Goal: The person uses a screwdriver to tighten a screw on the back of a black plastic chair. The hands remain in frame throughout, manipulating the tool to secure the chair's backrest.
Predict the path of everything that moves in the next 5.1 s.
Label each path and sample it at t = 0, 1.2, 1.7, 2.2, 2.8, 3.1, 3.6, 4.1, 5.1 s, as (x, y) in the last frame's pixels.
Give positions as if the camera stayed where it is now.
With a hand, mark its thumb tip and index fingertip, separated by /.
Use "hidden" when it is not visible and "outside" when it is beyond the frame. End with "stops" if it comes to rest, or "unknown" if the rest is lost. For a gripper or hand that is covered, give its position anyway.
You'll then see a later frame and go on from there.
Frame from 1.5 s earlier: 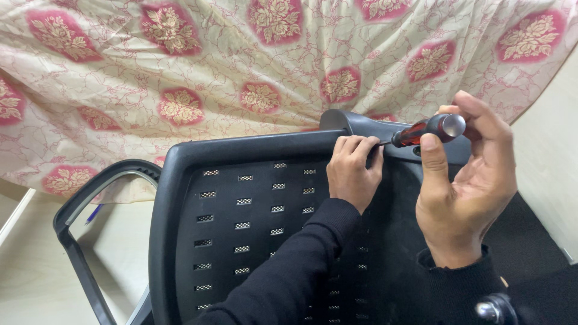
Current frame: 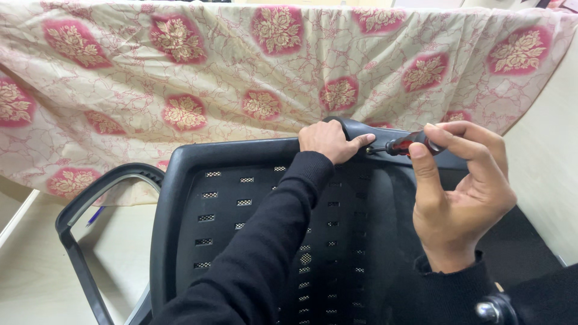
red and black screwdriver: (411, 144) (408, 149) (409, 145) (405, 143) (412, 141) (407, 143) (420, 139) (422, 134) (407, 128)
left hand: (373, 138)/(336, 142) (372, 136)/(335, 141) (372, 137)/(336, 142) (372, 137)/(335, 141) (372, 138)/(334, 139) (371, 138)/(333, 137) (368, 135)/(348, 102) (389, 147)/(404, 127) (376, 151)/(380, 142)
right hand: (413, 141)/(432, 130) (408, 153)/(436, 158) (429, 141)/(451, 135) (416, 143)/(434, 137) (422, 140)/(436, 132) (423, 138)/(434, 132) (456, 133)/(462, 121) (455, 126)/(461, 115) (413, 131)/(450, 105)

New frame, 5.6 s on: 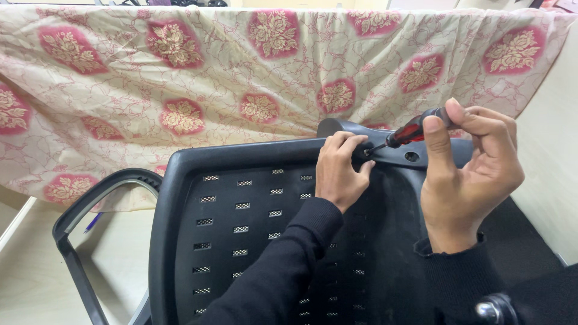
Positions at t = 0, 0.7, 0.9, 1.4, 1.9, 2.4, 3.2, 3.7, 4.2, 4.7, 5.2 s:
red and black screwdriver: (411, 131) (441, 154) (437, 150) (428, 139) (427, 162) (433, 157) (434, 165) (438, 170) (455, 171) (481, 177) (476, 173)
left hand: (371, 163)/(365, 140) (396, 156)/(387, 150) (395, 155)/(384, 147) (387, 149)/(387, 141) (388, 157)/(376, 150) (393, 156)/(382, 152) (386, 169)/(370, 147) (383, 167)/(370, 153) (380, 164)/(367, 148) (423, 189)/(404, 124) (400, 176)/(407, 137)
right hand: (428, 116)/(450, 110) (422, 127)/(467, 96) (412, 128)/(451, 124) (397, 145)/(456, 113) (400, 142)/(430, 119) (395, 140)/(451, 110) (400, 149)/(425, 142) (399, 152)/(424, 149) (417, 153)/(446, 146) (443, 155)/(469, 153) (443, 141)/(466, 145)

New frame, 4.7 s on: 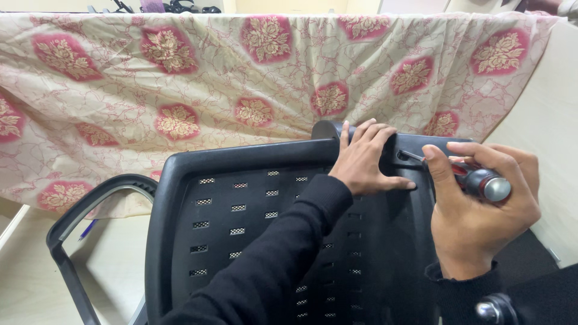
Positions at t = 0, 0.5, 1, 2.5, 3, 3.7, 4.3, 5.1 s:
red and black screwdriver: (463, 176) (458, 172) (438, 162) (423, 129) (431, 130) (432, 125) (415, 129) (423, 127)
left hand: (412, 189)/(392, 127) (390, 177)/(396, 140) (404, 176)/(394, 145) (408, 170)/(396, 133) (405, 172)/(392, 141) (409, 169)/(406, 131) (408, 156)/(405, 145) (407, 157)/(402, 149)
right hand: (426, 156)/(451, 153) (426, 142)/(448, 145) (465, 131)/(436, 158) (467, 96)/(421, 122) (461, 103)/(427, 133) (455, 93)/(422, 136) (452, 98)/(422, 125) (454, 95)/(428, 119)

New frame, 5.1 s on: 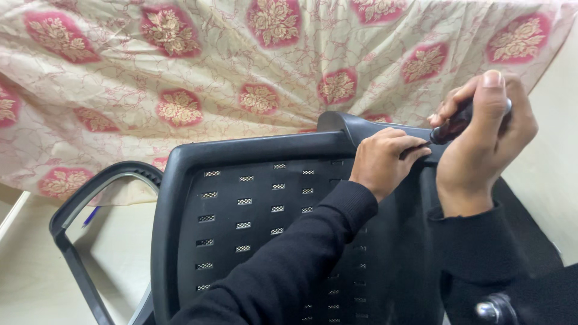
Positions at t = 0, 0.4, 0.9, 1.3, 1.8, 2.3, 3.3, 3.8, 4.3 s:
red and black screwdriver: (455, 124) (480, 127) (476, 138) (478, 143) (477, 151) (470, 143) (477, 167) (480, 178) (486, 171)
left hand: (429, 151)/(424, 142) (432, 119)/(422, 127) (451, 127)/(424, 132) (451, 136)/(431, 135) (468, 131)/(436, 134) (441, 141)/(425, 142) (461, 134)/(427, 132) (462, 134)/(422, 122) (464, 134)/(425, 120)
right hand: (497, 89)/(462, 115) (532, 93)/(487, 124) (498, 109)/(466, 141) (483, 122)/(465, 152) (514, 125)/(481, 148) (480, 118)/(458, 149) (428, 155)/(412, 169) (492, 165)/(471, 177) (479, 179)/(461, 184)

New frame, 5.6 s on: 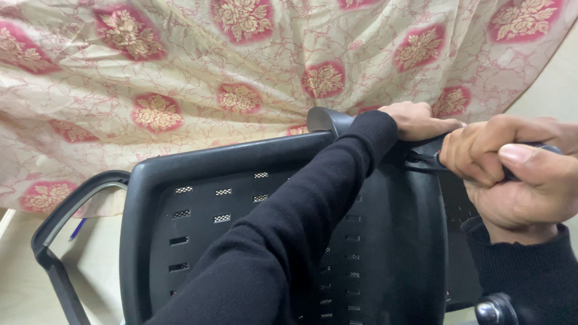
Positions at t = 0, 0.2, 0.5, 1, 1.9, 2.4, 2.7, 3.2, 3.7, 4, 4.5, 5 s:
red and black screwdriver: (506, 168) (487, 168) (459, 184) (476, 184) (447, 178) (474, 179) (457, 166) (471, 162) (453, 180) (440, 176) (481, 164) (442, 165)
left hand: (464, 125)/(424, 121) (459, 121)/(425, 120) (466, 127)/(424, 116) (466, 130)/(426, 127) (466, 118)/(430, 136) (468, 118)/(422, 130) (468, 115)/(426, 133) (433, 134)/(423, 126) (470, 120)/(429, 133) (462, 122)/(428, 133) (464, 122)/(432, 133) (424, 166)/(428, 155)
right hand: (498, 160)/(497, 177) (487, 150)/(473, 174) (495, 166)/(465, 181) (470, 167)/(458, 190) (477, 149)/(443, 170) (453, 169)/(428, 184) (445, 177)/(431, 186) (453, 140)/(430, 157) (480, 164)/(439, 181) (424, 173)/(414, 184) (516, 152)/(473, 171) (470, 139)/(444, 134)

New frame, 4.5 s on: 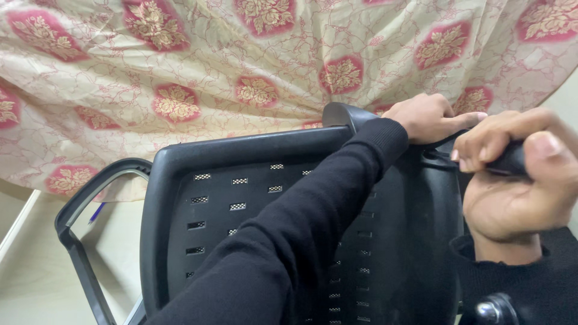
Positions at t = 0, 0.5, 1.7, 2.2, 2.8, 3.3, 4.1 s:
red and black screwdriver: (501, 161) (465, 160) (496, 175) (477, 145) (480, 168) (488, 161) (474, 190)
left hand: (478, 120)/(444, 130) (440, 163)/(443, 152) (431, 160)/(422, 151) (433, 157)/(437, 144) (426, 160)/(433, 144) (422, 156)/(429, 147) (437, 164)/(451, 150)
right hand: (539, 149)/(492, 167) (496, 134)/(468, 129) (473, 156)/(451, 172) (498, 116)/(468, 143) (465, 143)/(444, 159) (465, 126)/(441, 150) (467, 177)/(467, 176)

